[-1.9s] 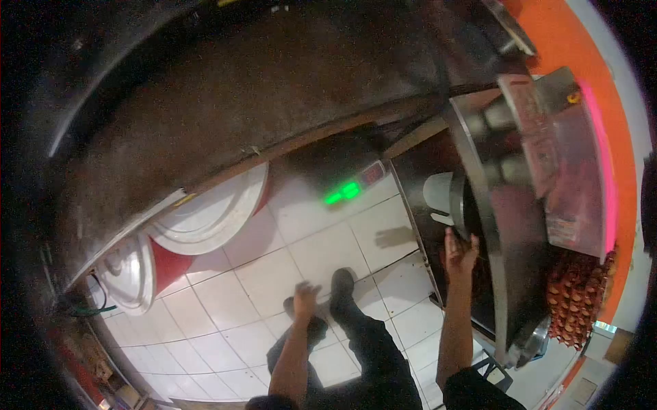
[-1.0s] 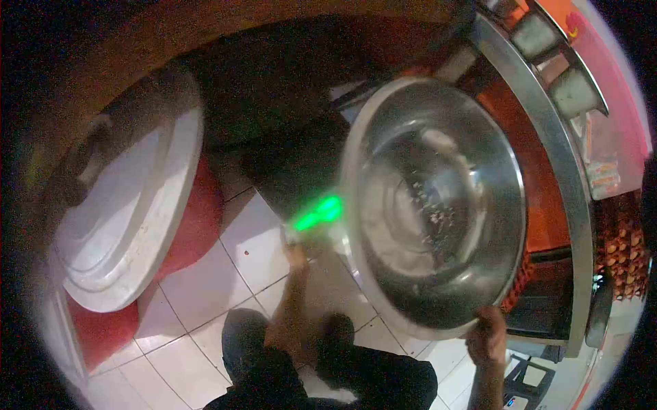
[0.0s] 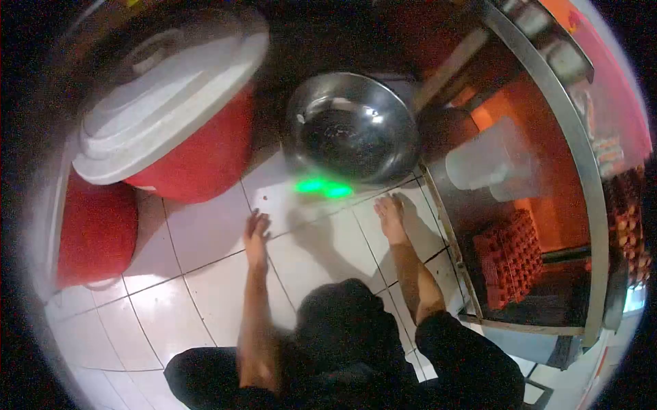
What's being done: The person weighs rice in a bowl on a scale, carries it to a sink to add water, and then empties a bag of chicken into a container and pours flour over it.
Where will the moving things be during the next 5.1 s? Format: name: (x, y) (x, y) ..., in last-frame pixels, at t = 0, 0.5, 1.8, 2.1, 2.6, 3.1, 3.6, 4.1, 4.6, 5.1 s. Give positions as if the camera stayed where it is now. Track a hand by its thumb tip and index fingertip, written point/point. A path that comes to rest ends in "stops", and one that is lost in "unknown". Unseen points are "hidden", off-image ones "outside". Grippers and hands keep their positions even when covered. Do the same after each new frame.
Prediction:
stainless steel bowl: (351, 130) (351, 130) (351, 130) (349, 171) (344, 147) stops
digital scale with green display: (337, 174) (325, 184) hidden hidden (337, 210) (329, 197) stops
white bucket lid: (53, 225) (53, 225) (53, 225) (53, 225) (53, 225) (53, 225) (53, 225) (46, 211) (42, 214) (46, 234)
left hand: (259, 215)/(256, 207) (191, 155)/(188, 142) (295, 248)/(306, 216) (327, 233)/(329, 213) (289, 201)/(299, 176) (102, 169)/(103, 148) (61, 254)/(45, 248) (55, 255)/(45, 239) (59, 259)/(49, 246) (67, 288)/(57, 276)
right hand: (389, 193)/(387, 189) (385, 179)/(389, 174) (364, 229)/(355, 222) (375, 233)/(371, 223) (383, 215)/(385, 210) (381, 217)/(386, 210) (383, 218)/(388, 210) (362, 246)/(367, 234) (258, 212)/(256, 177) (154, 168)/(152, 128)

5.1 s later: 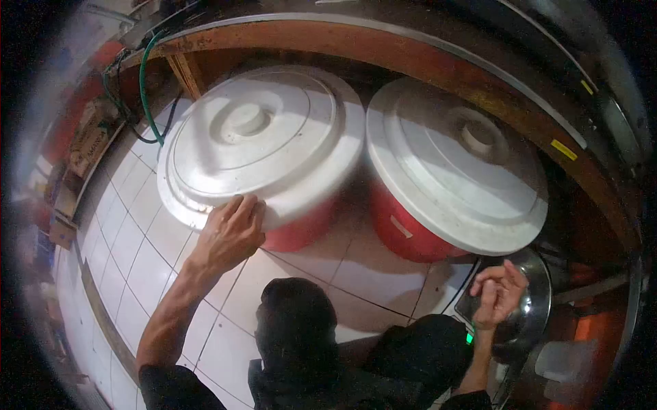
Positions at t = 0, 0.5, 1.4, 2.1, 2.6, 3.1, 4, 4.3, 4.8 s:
white bucket lid: (259, 143) (242, 93) (457, 157) (463, 158) stops
red bucket of rice: (282, 200) (282, 200) (282, 200) (266, 162) (266, 200) (287, 257) (286, 255) (285, 251) (281, 249)
translucent plastic scoop cup: hidden hidden (274, 151) (274, 151) (274, 151) (276, 251) (252, 314) (238, 268) (307, 232)
left hand: (252, 222)/(254, 204) (203, 118)/(199, 94) (292, 206)/(288, 169) (276, 228)/(251, 224) (272, 321)/(252, 313) (175, 151)/(173, 142) (193, 181)/(188, 158) (195, 181)/(188, 158) (192, 186)/(187, 163)
right hand: (490, 279)/(509, 257) (445, 247)/(452, 218) (508, 245)/(510, 221) (284, 207)/(288, 205) (269, 274)/(278, 266) (268, 247)/(266, 228) (259, 286)/(259, 280) (254, 254)/(256, 260) (343, 244)/(328, 238)

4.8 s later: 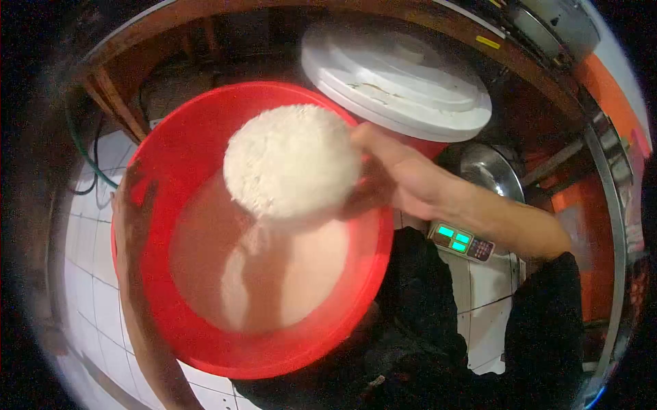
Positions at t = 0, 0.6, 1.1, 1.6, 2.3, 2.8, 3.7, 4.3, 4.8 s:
red bucket of rice: (254, 231) (252, 228) (250, 228) (263, 231) (258, 239) (255, 237) (266, 229) stops
translucent plastic scoop cup: (293, 164) (519, 173) (489, 197) (496, 115) (247, 260) (240, 277) (522, 172) (511, 157) (244, 176)
right hand: (353, 126)/(322, 150) (551, 174)/(529, 172) (491, 208)/(505, 181) (486, 154)/(531, 109) (259, 262)/(254, 233) (248, 241)/(258, 254) (550, 171)/(536, 172) (509, 178)/(530, 149) (268, 179)/(239, 152)

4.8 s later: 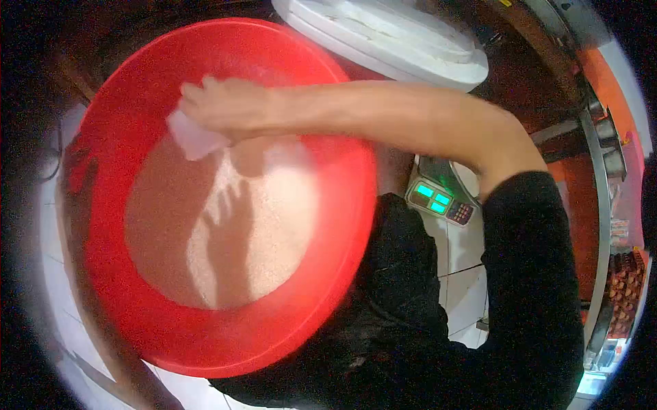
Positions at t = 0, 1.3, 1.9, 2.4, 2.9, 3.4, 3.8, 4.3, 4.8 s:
red bucket of rice: (224, 198) (218, 197) (209, 194) (211, 194) (222, 200) (212, 206) (213, 198) (213, 193) (207, 193)
translucent plastic scoop cup: (197, 131) (347, 101) (495, 153) (530, 101) (208, 168) (232, 266) (180, 216) (477, 109) (497, 152)
left hand: (92, 157)/(83, 137) (96, 165)/(87, 143) (83, 165)/(75, 146) (82, 163)/(73, 144) (90, 162)/(84, 139) (94, 164)/(84, 137) (94, 165)/(82, 139) (88, 170)/(79, 146) (81, 165)/(74, 150)
right hand: (222, 132)/(187, 104) (449, 76)/(385, 87) (505, 157)/(507, 158) (520, 124)/(560, 106) (227, 184)/(206, 155) (228, 236)/(238, 224) (210, 169)/(219, 190) (536, 112)/(491, 108) (499, 160)/(515, 156)

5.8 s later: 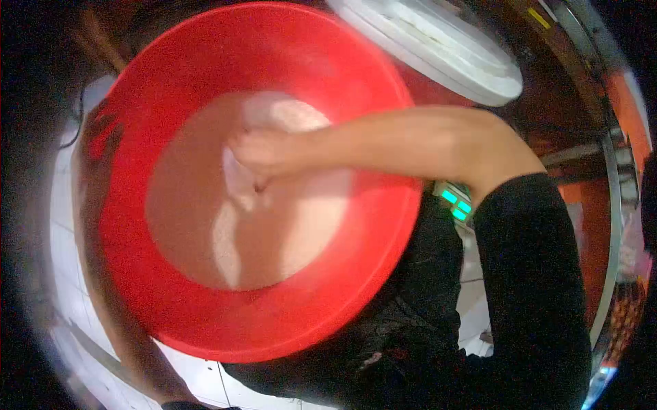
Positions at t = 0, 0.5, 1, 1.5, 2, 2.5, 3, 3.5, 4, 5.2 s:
red bucket of rice: (257, 182) (245, 186) (253, 179) (247, 180) (235, 178) (244, 182) (255, 188) (241, 185) (246, 177) (241, 185)
translucent plastic scoop cup: (241, 172) (251, 253) (306, 124) (545, 164) (523, 163) (356, 76) (261, 221) (230, 251) (455, 110) (554, 94)
left hand: (111, 126)/(107, 101) (118, 132)/(109, 106) (125, 137)/(118, 110) (113, 143)/(104, 122) (110, 151)/(103, 130) unknown
right hand: (264, 183)/(241, 155) (252, 212)/(259, 216) (394, 93)/(340, 118) (571, 176)/(552, 170) (515, 182)/(535, 157) (364, 121)/(359, 48) (268, 231)/(266, 214) (242, 209)/(256, 212) (535, 114)/(478, 101) (533, 116)/(587, 92)

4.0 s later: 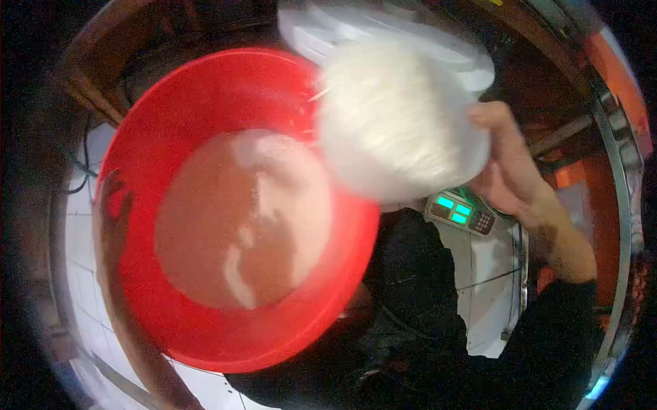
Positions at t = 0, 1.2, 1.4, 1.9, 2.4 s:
translucent plastic scoop cup: (398, 121) (508, 75) (296, 97) (527, 128) (494, 192)
right hand: (477, 104)/(427, 106) (492, 105)/(544, 61) (332, 163)/(317, 54) (524, 149)/(559, 130) (499, 170)/(511, 168)

